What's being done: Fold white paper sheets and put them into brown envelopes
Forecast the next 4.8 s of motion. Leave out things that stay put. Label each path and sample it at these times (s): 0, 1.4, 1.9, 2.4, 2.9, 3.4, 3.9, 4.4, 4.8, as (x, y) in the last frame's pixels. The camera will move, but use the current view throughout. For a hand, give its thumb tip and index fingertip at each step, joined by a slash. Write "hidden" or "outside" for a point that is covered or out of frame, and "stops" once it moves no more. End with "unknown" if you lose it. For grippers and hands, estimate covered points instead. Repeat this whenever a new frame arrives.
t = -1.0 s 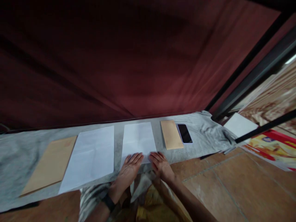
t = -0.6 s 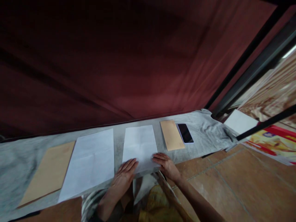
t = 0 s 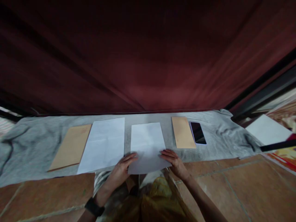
white paper sheet: (148, 146) (148, 136) (149, 147) (148, 137) stops
left hand: (129, 168)/(139, 161) (137, 141)/(136, 143) (138, 157)/(142, 155) (136, 143)/(134, 147) (135, 139)/(134, 142) (135, 139)/(134, 141) (135, 138)/(134, 140) stops
right hand: (167, 162)/(159, 157) (163, 139)/(162, 143) (163, 155)/(158, 153) (163, 143)/(163, 143) (164, 140)/(165, 137) (163, 138)/(165, 136) (163, 137)/(165, 136) stops

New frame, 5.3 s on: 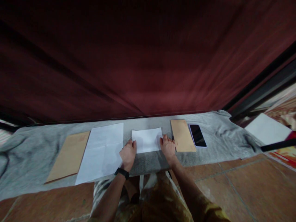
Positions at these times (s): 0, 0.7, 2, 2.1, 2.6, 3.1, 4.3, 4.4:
left hand: (134, 143)/(131, 145) (134, 143)/(131, 143) (149, 150)/(149, 140) (148, 151)/(148, 141) (142, 148)/(138, 140) (149, 140)/(148, 133) (140, 144)/(138, 136) (139, 144)/(138, 136)
right hand: (162, 139)/(164, 139) (161, 140)/(161, 136) (147, 140)/(145, 135) (145, 141)/(144, 136) (154, 141)/(155, 133) (154, 140)/(156, 133) (146, 140)/(147, 133) (145, 141)/(146, 134)

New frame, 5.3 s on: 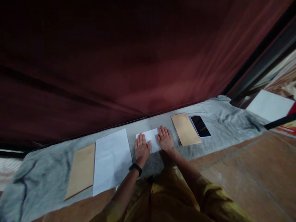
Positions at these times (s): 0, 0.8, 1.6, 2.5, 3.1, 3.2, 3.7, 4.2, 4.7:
white paper sheet: (151, 141) (152, 141) (152, 141) (152, 141) (157, 143) (158, 144) (157, 150) stops
left hand: (149, 142)/(143, 135) (147, 144)/(141, 137) (149, 152)/(143, 145) (150, 153)/(143, 145) (154, 158)/(157, 147) (152, 160)/(158, 151) (144, 166)/(154, 157) stops
right hand: (157, 136)/(159, 128) (156, 141)/(156, 134) (161, 142)/(164, 133) (165, 141)/(166, 142) (159, 157)/(161, 155) (158, 161)/(160, 159) (160, 163)/(156, 164) (153, 148)/(148, 143) (156, 138)/(155, 131)

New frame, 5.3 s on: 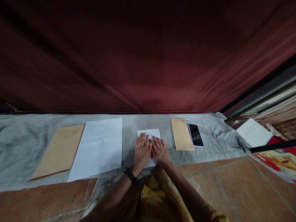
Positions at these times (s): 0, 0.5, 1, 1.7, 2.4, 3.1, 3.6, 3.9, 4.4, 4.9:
left hand: (150, 145)/(147, 136) (146, 147)/(141, 137) (143, 149)/(140, 139) (148, 169)/(150, 156) (146, 168)/(150, 159) (140, 160)/(146, 158) (140, 158)/(141, 160) (139, 155)/(139, 157) (139, 147)/(138, 150) (139, 145)/(138, 148)
right hand: (151, 150)/(150, 140) (153, 150)/(153, 140) (158, 152)/(159, 142) (159, 153)/(160, 143) (164, 167)/(160, 157) (166, 162)/(161, 157) (163, 159)/(162, 162) (162, 153)/(161, 155) (162, 148)/(161, 152) (161, 147)/(161, 151)

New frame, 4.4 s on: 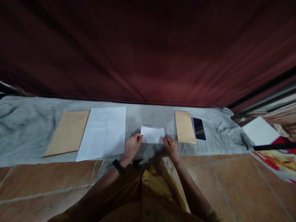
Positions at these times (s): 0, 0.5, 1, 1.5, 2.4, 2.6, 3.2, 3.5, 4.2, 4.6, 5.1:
left hand: (142, 136)/(141, 139) (142, 134)/(141, 137) (143, 133)/(141, 136) (143, 133)/(140, 136) (143, 133)/(138, 134) (143, 134)/(139, 134) (142, 133)/(139, 133) (149, 138)/(151, 131) (148, 139)/(145, 129) (151, 140)/(153, 130) (152, 142)/(150, 132)
right hand: (165, 138)/(163, 142) (164, 137)/(163, 142) (164, 137)/(164, 140) (163, 136)/(164, 140) (164, 136)/(165, 132) (157, 136)/(157, 129) (149, 137)/(154, 128) (151, 137)/(154, 128) (154, 136)/(155, 128) stops

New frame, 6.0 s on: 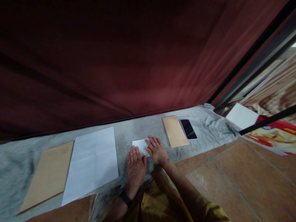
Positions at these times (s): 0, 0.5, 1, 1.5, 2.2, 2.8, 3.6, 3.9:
left hand: (143, 157)/(137, 148) (144, 151)/(139, 142) (142, 152)/(134, 144) (139, 154)/(135, 144) (137, 155)/(132, 146) (136, 156)/(131, 147) (148, 158)/(141, 144) (145, 156)/(143, 145)
right hand: (147, 150)/(146, 141) (148, 149)/(146, 141) (151, 148)/(152, 138) (143, 153)/(144, 143) (153, 149)/(156, 139) (155, 141)/(154, 137) (155, 138)/(156, 138) (146, 146)/(145, 143)

